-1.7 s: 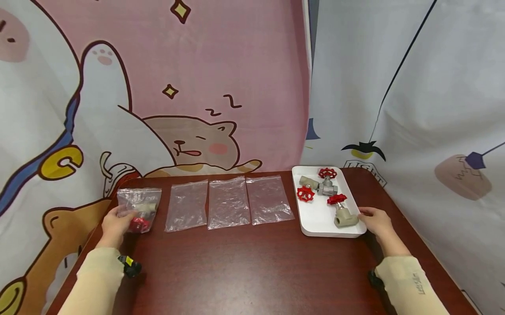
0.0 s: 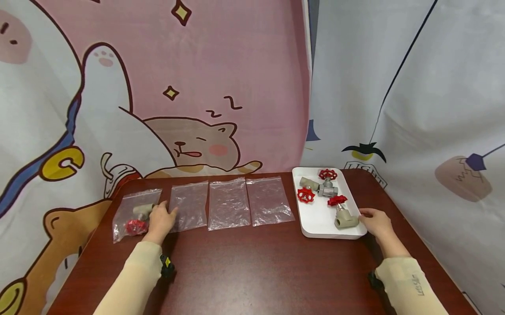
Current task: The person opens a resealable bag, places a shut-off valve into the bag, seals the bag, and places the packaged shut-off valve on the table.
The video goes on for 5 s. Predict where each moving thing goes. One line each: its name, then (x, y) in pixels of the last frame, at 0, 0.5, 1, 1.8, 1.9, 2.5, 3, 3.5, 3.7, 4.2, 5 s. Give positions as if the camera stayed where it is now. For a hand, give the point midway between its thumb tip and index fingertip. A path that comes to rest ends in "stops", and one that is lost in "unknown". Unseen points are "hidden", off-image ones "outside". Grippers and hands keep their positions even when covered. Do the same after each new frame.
clear resealable bag with red zip: (188, 207) (190, 207) (186, 213) (190, 204) (192, 204) (212, 209) (227, 217) (232, 224) (231, 226) (231, 232) (232, 244)
left hand: (175, 205) (177, 208) (174, 204) (181, 190) (183, 190) (204, 197) (221, 207) (228, 212) (228, 212) (230, 208) (244, 223)
right hand: (368, 214) (368, 215) (368, 215) (368, 214) (368, 214) (331, 199) (277, 207) (264, 218) (262, 219) (261, 224) (254, 229)

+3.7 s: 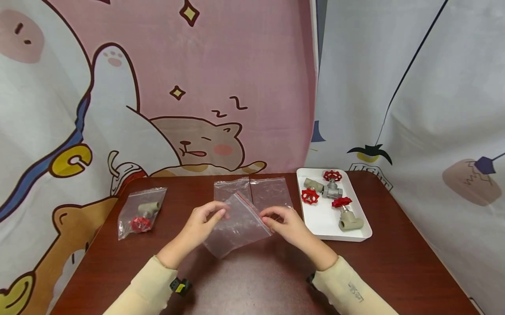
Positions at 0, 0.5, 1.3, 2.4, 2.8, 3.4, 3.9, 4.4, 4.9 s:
clear resealable bag with red zip: (235, 225) (235, 231) (235, 243) (238, 242) (237, 242) (234, 238) (223, 230) (229, 225) (232, 222)
left hand: (233, 211) (234, 207) (248, 223) (247, 222) (242, 209) (243, 209) (250, 210) (241, 209) (233, 206)
right hand: (266, 219) (264, 224) (257, 229) (264, 221) (263, 222) (260, 218) (250, 223) (254, 222) (283, 204)

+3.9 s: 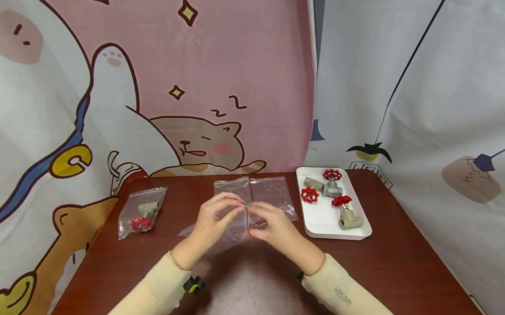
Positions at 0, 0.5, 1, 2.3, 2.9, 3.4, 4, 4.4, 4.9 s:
clear resealable bag with red zip: (223, 229) (228, 224) (232, 221) (226, 227) (227, 229) (227, 231) (226, 235) stops
beige shut-off valve with red handwheel: (346, 214) (346, 214) (346, 214) (347, 214) (343, 215) (342, 215) (338, 212) (333, 206) (324, 207)
left hand: (249, 209) (241, 208) (233, 206) (224, 205) (226, 206) stops
right hand: (249, 222) (253, 221) (283, 203) (352, 206) (349, 209) (344, 213) (340, 207) (337, 203) (327, 203)

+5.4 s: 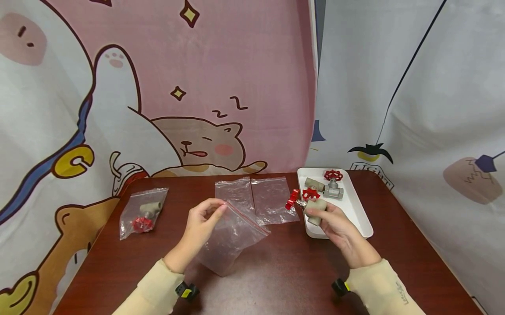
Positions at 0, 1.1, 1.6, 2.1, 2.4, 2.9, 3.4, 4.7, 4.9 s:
clear resealable bag with red zip: (229, 237) (233, 229) (235, 226) (235, 227) (233, 228) (226, 231) (226, 229) (231, 233) (231, 234)
beige shut-off valve with red handwheel: (309, 208) (286, 202) (271, 203) (267, 207) (264, 210) (262, 220) (258, 221) (245, 231) (244, 231)
left hand: (231, 207) (238, 202) (242, 201) (244, 202) (242, 201) (243, 204) (250, 209) (248, 206) (246, 206)
right hand: (314, 206) (290, 202) (278, 204) (272, 209) (269, 213) (266, 222) (263, 219) (250, 228) (253, 230)

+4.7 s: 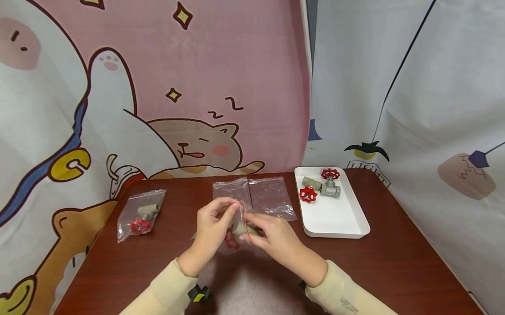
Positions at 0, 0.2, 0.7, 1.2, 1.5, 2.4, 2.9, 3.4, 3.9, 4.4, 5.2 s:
clear resealable bag with red zip: (227, 233) (228, 234) (230, 236) (233, 235) (233, 237) (237, 236) stops
beige shut-off valve with red handwheel: (241, 231) (240, 231) (237, 231) (240, 236) (239, 238) stops
right hand: (247, 228) (249, 230) (257, 234) (265, 226) (265, 226) (249, 216) (248, 218) (249, 217) (252, 219) (257, 221) (258, 222)

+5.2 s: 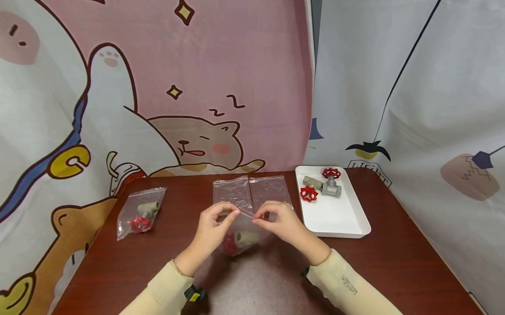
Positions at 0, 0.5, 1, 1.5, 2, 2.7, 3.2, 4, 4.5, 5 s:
right hand: (259, 221) (257, 222) (252, 218) (254, 220) (259, 221) (262, 223) (267, 225) (272, 226) (276, 228) (278, 228)

